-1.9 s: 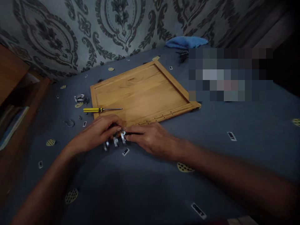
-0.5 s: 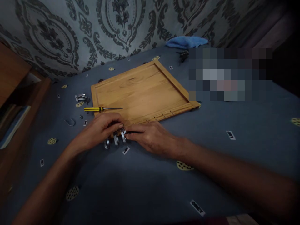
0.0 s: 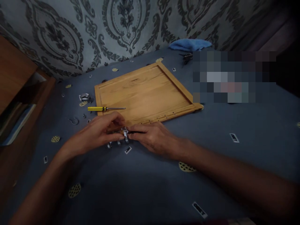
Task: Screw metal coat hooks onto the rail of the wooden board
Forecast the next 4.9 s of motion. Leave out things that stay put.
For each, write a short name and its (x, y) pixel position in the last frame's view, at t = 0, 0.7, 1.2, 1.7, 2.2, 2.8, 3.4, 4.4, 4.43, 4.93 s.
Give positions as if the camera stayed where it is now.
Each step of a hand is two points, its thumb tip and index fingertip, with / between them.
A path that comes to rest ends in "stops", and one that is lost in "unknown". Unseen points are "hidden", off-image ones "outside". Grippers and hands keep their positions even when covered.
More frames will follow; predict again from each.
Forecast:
yellow and black screwdriver: (104, 109) (104, 109) (104, 109) (104, 109) (104, 109) (104, 109) (104, 108) (116, 105) stops
left hand: (126, 135)/(123, 125) (127, 140)/(128, 121) (128, 141)/(126, 120) (128, 141)/(127, 120) (128, 141)/(127, 121) (103, 112)/(104, 108) (98, 113)/(98, 111) (113, 93)/(106, 93) (113, 93)/(106, 93) (113, 94)/(108, 94)

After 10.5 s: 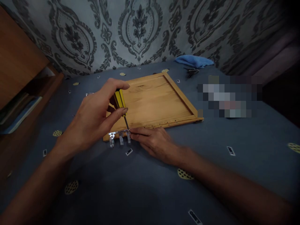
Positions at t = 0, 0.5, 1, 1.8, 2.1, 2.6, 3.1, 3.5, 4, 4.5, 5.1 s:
left hand: (125, 109)/(129, 89) (128, 110)/(132, 91) (123, 104)/(125, 83) (123, 110)/(127, 99) stops

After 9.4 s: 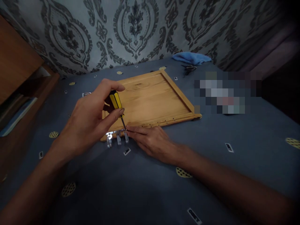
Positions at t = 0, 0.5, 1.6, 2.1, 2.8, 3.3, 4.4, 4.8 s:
left hand: (124, 110)/(124, 92) (120, 110)/(124, 90) (122, 112)/(126, 96) (124, 111)/(125, 91) (126, 111)/(125, 95) (119, 106)/(123, 88) (124, 110)/(125, 93) (122, 111)/(125, 94)

